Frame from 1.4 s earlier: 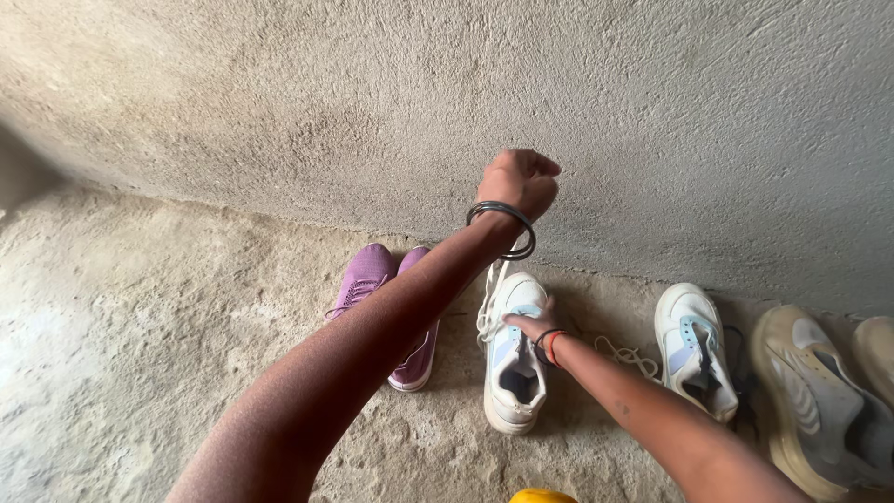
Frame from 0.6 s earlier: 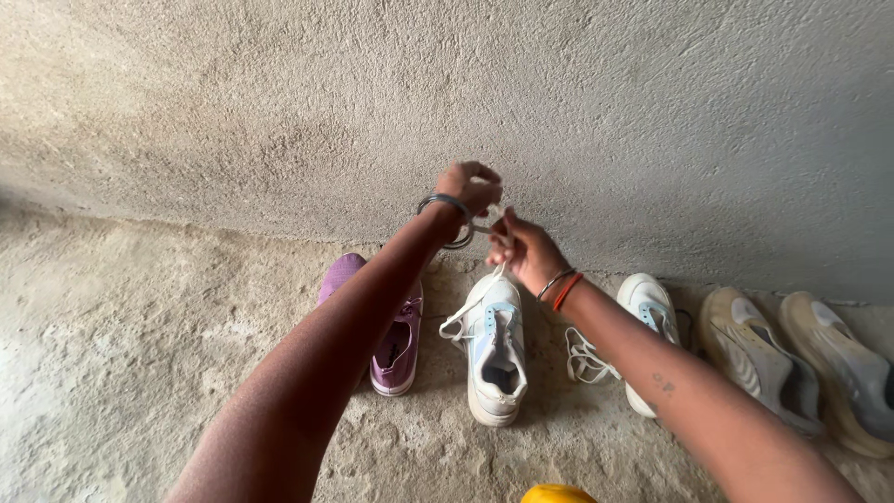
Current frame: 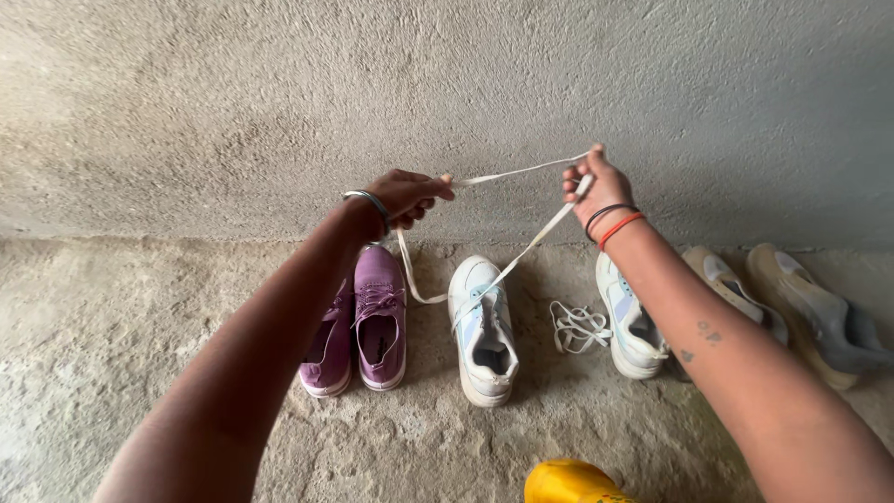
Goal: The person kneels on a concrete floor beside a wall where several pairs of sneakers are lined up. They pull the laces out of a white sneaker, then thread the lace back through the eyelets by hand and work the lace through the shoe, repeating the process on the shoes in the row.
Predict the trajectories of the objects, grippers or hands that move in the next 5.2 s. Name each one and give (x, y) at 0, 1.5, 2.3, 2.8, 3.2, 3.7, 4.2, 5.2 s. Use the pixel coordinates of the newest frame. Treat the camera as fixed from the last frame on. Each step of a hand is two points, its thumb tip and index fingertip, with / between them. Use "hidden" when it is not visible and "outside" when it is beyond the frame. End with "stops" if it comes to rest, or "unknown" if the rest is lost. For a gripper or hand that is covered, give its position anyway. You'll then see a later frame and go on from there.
white shoelace: (538, 235) (530, 304) (534, 314) (537, 311) (536, 312) (551, 326) (546, 341) (541, 338)
left hand: (445, 190)/(445, 203) (514, 273)/(510, 267) (516, 273)/(514, 274) (525, 268)/(514, 265) (494, 286)/(483, 287) (513, 302)/(504, 308) (507, 299)/(503, 309) (498, 319)/(492, 322)
right hand: (599, 145)/(587, 170) (499, 247)/(497, 264) (517, 273)/(508, 266) (527, 270)/(524, 271) (538, 275)/(537, 280) (530, 301)/(531, 298) (516, 288)/(519, 292) (516, 282)/(517, 285)

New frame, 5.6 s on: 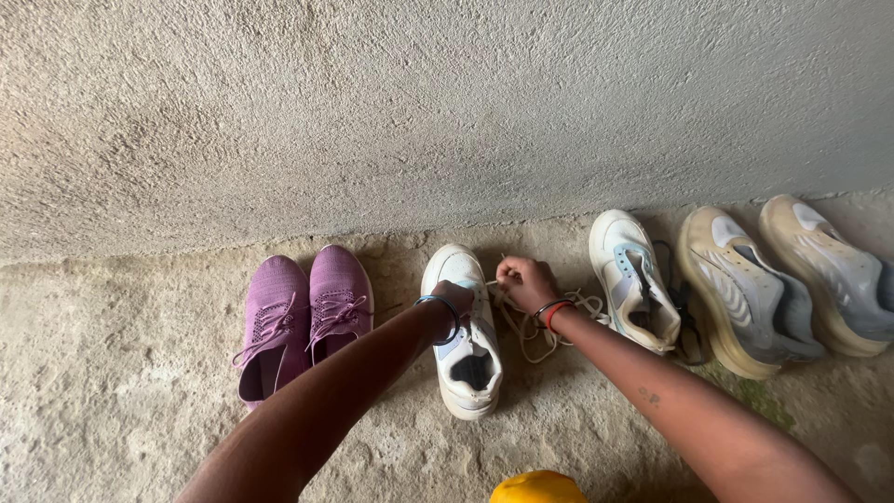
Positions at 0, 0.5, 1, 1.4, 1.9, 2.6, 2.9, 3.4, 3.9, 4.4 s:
white shoelace: (522, 327) (526, 329) (524, 330) (523, 329) (524, 332) (525, 332) (523, 333) (472, 314) (506, 336) (502, 342)
left hand: (469, 299)/(473, 308) (473, 299)/(478, 299) (466, 294)/(472, 291) (466, 286)/(464, 293) (477, 296)/(469, 290) (468, 311)/(460, 287) (471, 312)/(459, 292) (473, 370)/(464, 357) (481, 338)/(470, 342) (463, 323)/(483, 339)
right hand: (503, 279)/(501, 283) (498, 281)/(496, 282) (483, 290)/(485, 287) (483, 291)/(484, 287) (478, 305)/(471, 280) (476, 309)/(472, 269) (472, 309)/(466, 280) (473, 309)/(469, 282) (473, 318)/(470, 281) (480, 325)/(467, 279)

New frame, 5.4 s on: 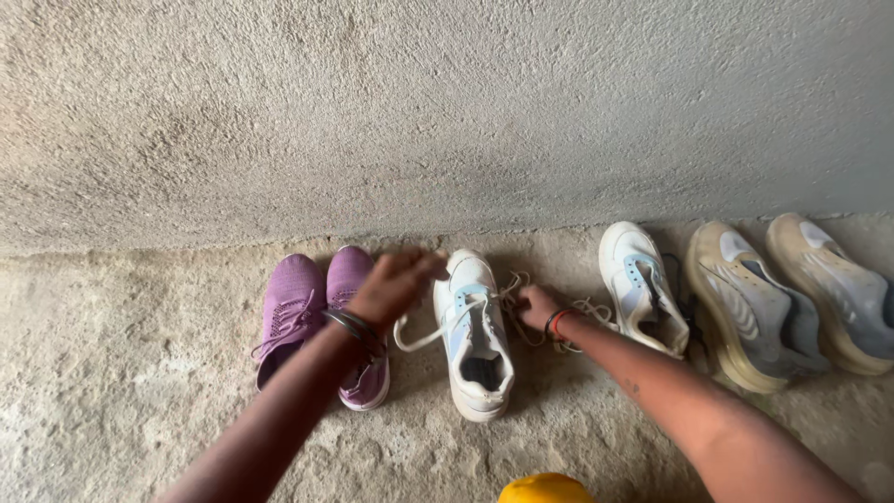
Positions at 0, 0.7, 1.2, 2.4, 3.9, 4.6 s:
white shoelace: (454, 317) (523, 266) (534, 263) (472, 290) (478, 266) (456, 291)
left hand: (442, 258)/(449, 273) (476, 309)/(458, 295) (485, 285)/(470, 258) (462, 249)/(471, 253) (482, 333)/(455, 312) (488, 337)/(458, 301)
right hand: (521, 312)/(519, 303) (552, 227)/(553, 225) (542, 188)/(542, 190) (502, 298)/(497, 285) (478, 281)/(474, 275) (464, 280)/(451, 284)

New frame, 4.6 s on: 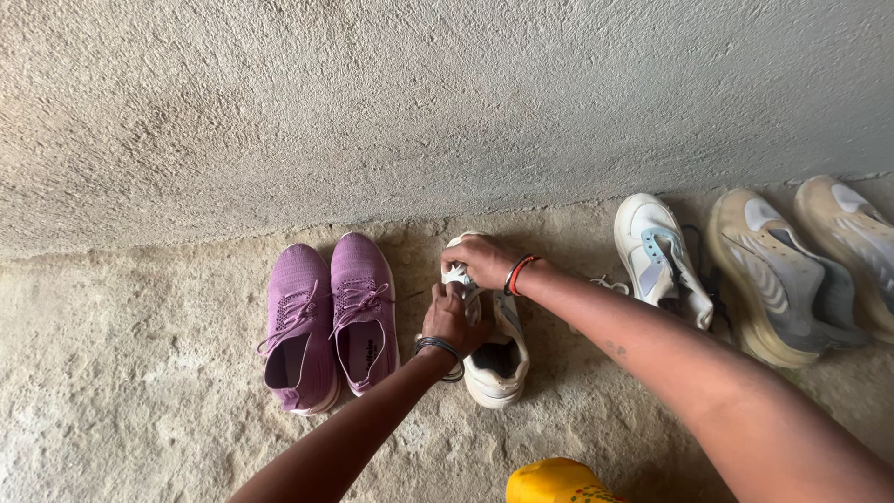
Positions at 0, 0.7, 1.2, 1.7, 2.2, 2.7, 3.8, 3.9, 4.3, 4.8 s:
white shoelace: (457, 277) (451, 270) (461, 259) (457, 254) (457, 252) (463, 256) (462, 259) (461, 259) (483, 283) (465, 346)
left hand: (491, 323)/(459, 287) (476, 319)/(455, 281) (485, 308)/(462, 278) (474, 319)/(474, 283) (470, 321)/(467, 279) (472, 312)/(471, 288) (464, 298)/(451, 286) (465, 299)/(451, 286) (463, 304)/(448, 286) (450, 295)/(443, 285)
right hand: (465, 265)/(451, 270) (463, 275)/(441, 260) (490, 297)/(493, 296) (483, 292)/(482, 285) (479, 290)/(480, 282) (484, 293)/(491, 291) (484, 319)/(494, 318) (487, 321)/(497, 321) (482, 353)/(484, 353) (449, 478)/(460, 482)

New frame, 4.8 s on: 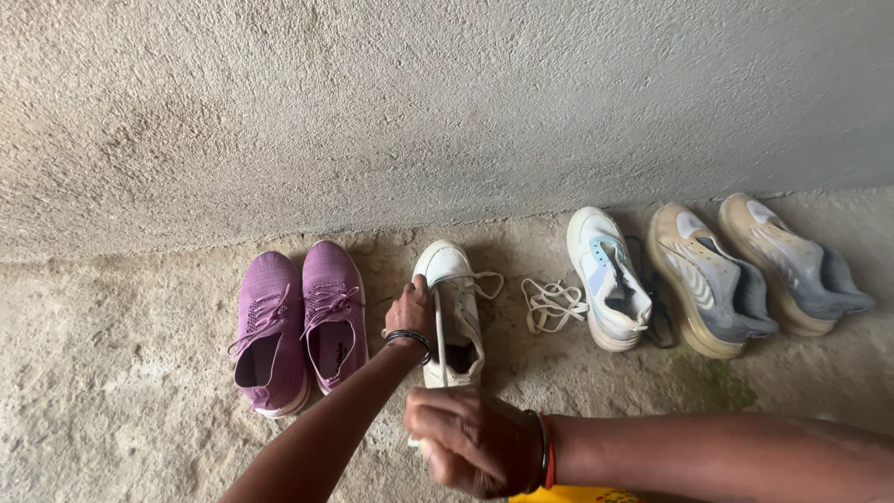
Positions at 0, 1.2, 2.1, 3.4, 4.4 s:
white shoelace: (440, 333) (444, 322) (447, 317) (439, 372) (465, 393)
left hand: (425, 299)/(418, 290) (440, 321)/(441, 298) (431, 306)/(419, 304) (392, 292)/(389, 296) (462, 315)/(456, 318)
right hand: (426, 448)/(436, 454) (450, 310)/(440, 306) (447, 342)/(447, 347) (455, 448)/(453, 453) (470, 314)/(470, 320)

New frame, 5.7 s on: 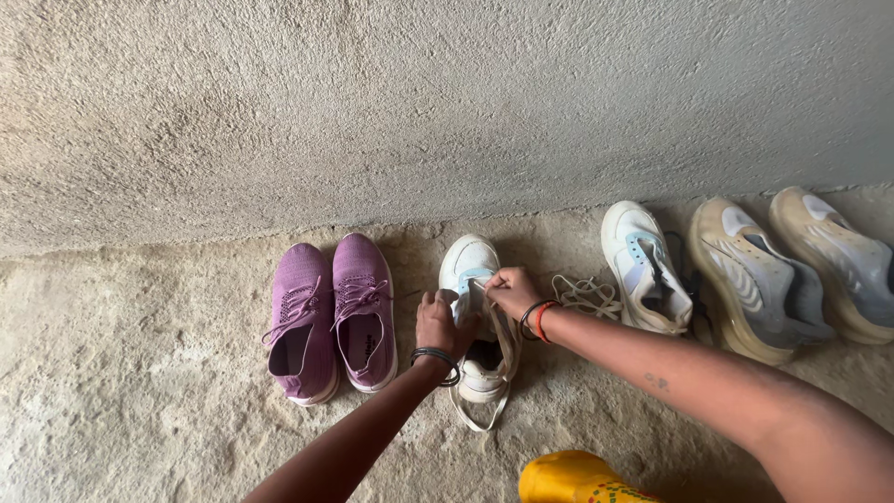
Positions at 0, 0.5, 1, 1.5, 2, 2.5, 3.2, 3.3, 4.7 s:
white shoelace: (489, 374) (487, 361) (489, 359) (488, 359) (477, 354) (477, 346) (480, 340) (475, 321) (474, 288)
left hand: (472, 317)/(452, 297) (463, 307)/(462, 291) (462, 307)/(465, 286) (459, 312)/(462, 290) (463, 284)/(454, 285) (449, 273)/(447, 275) (429, 261)/(425, 269) (409, 250)/(408, 255) (420, 262)/(424, 252)
right hand: (488, 290)/(487, 291) (486, 295)/(488, 296) (481, 292)/(481, 291) (477, 292)/(475, 292) (471, 295)/(471, 292) (493, 288)/(488, 282) (496, 296)/(465, 284) (486, 290)/(466, 285) (510, 269)/(492, 267)

